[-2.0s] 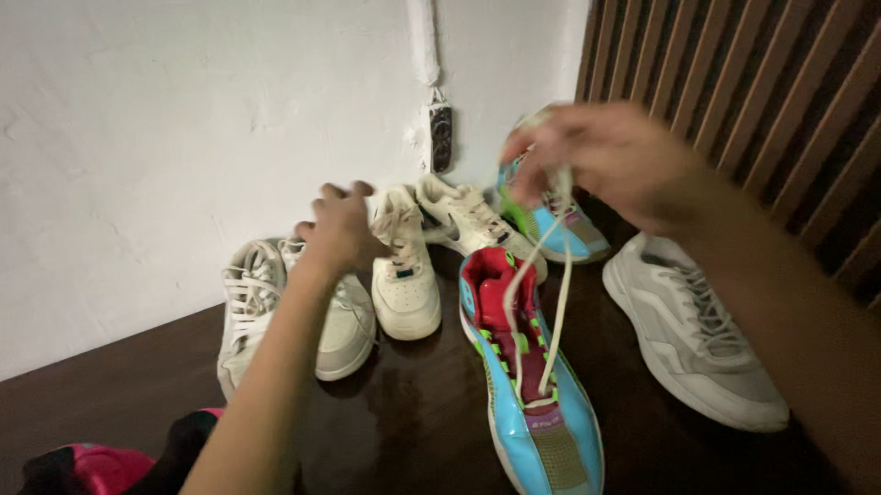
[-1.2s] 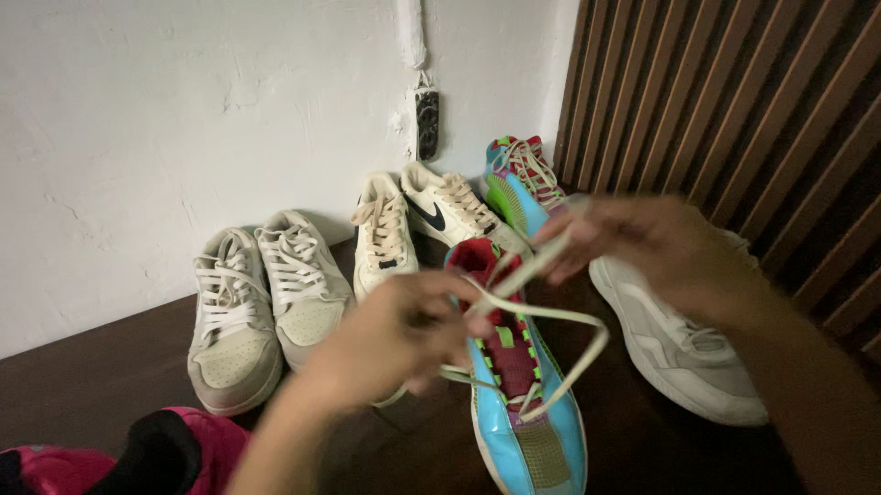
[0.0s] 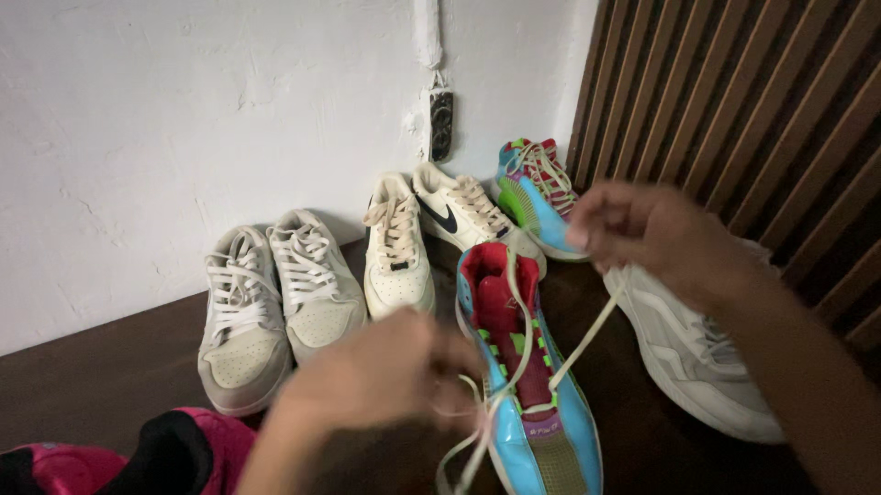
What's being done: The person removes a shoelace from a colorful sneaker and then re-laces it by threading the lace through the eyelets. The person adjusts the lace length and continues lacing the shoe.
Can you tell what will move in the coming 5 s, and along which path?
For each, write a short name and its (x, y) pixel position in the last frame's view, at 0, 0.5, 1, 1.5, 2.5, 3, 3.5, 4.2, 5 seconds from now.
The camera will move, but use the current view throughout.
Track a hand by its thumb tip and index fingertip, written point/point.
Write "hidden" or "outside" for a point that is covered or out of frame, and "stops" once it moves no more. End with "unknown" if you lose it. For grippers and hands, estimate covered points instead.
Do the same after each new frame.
pale green shoelace: (562, 374) (615, 172) (565, 377) (507, 404) (502, 475) (494, 411) (421, 364) (490, 411) (494, 412)
blue multicolored sneaker with red tongue: (527, 374) (527, 374) (527, 374) (527, 374) (506, 392) (507, 395) (505, 391) stops
left hand: (478, 422)/(488, 387) (422, 273)/(442, 266) (510, 286)/(520, 282) (406, 375)/(419, 373) (463, 341)/(468, 352) (475, 409)/(466, 407) (475, 400)/(463, 399) (471, 403)/(457, 392) (474, 407)/(467, 403)
right hand: (581, 238)/(578, 234) (792, 108)/(806, 139) (516, 288)/(504, 288) (572, 377)/(575, 381) (493, 373)/(487, 348) (483, 383)/(479, 369) (484, 385)/(478, 371) (491, 374)/(481, 356) (476, 380)/(475, 367)

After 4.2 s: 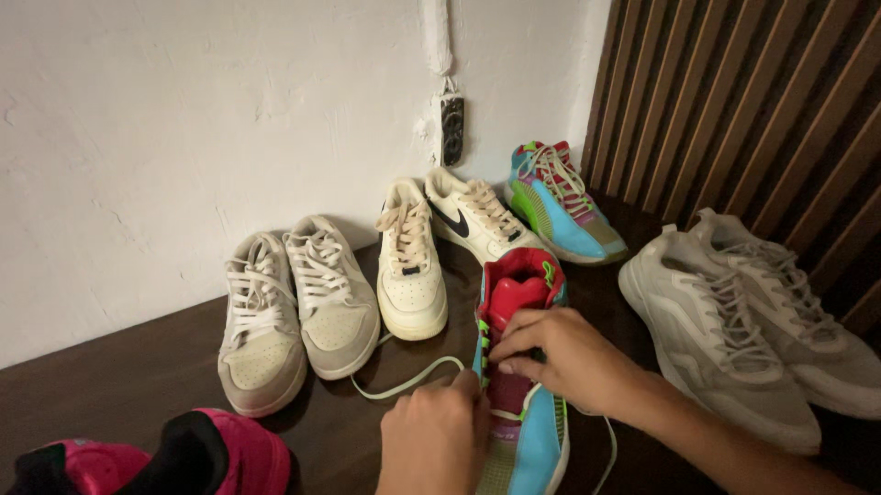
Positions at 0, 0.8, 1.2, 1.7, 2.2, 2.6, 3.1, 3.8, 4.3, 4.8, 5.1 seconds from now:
pale green shoelace: (504, 414) (508, 414) (513, 415) (514, 395) (536, 396) (535, 400) (494, 381) (496, 339) (511, 335) (497, 340) (486, 366)
left hand: (485, 405)/(470, 394) (487, 410)/(480, 406) (491, 403)/(477, 365) (491, 405)/(470, 365) (505, 363)/(491, 330) (488, 358)/(493, 346) (508, 158)/(497, 159) (496, 352)/(488, 341) (498, 347)/(483, 340) (495, 341)/(474, 329) (437, 413)/(420, 391)
right hand: (504, 376)/(494, 358) (489, 382)/(489, 369) (495, 373)/(495, 363) (657, 76)/(648, 79) (554, 143)/(549, 147) (546, 174)/(550, 164) (483, 335)/(513, 346) (540, 127)/(528, 155) (513, 226)/(513, 241) (500, 322)/(506, 329) (610, 400)/(599, 389)

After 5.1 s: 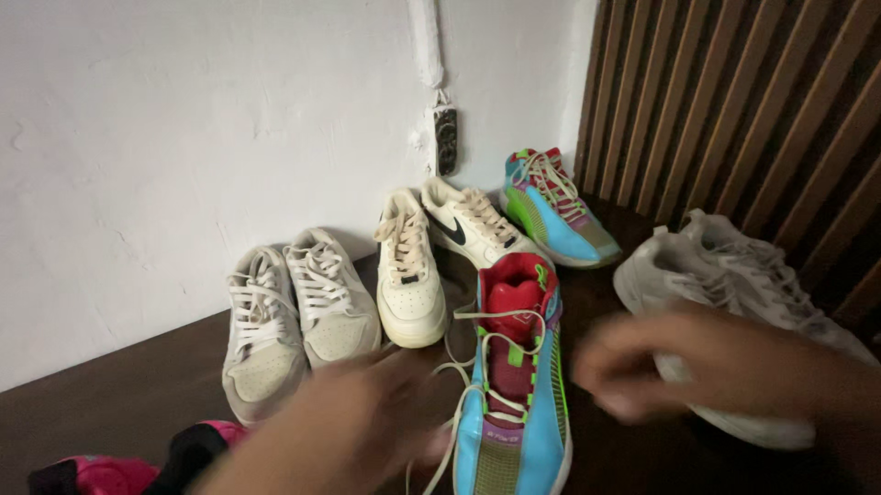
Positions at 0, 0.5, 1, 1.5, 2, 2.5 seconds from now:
pale green shoelace: (487, 357) (487, 357) (487, 357) (508, 397) (511, 393) (526, 398)
left hand: (442, 417)/(425, 396) (374, 358)/(362, 319) (425, 359)/(421, 298) (512, 379)/(516, 328) (505, 389)/(510, 349) (512, 374)/(513, 342)

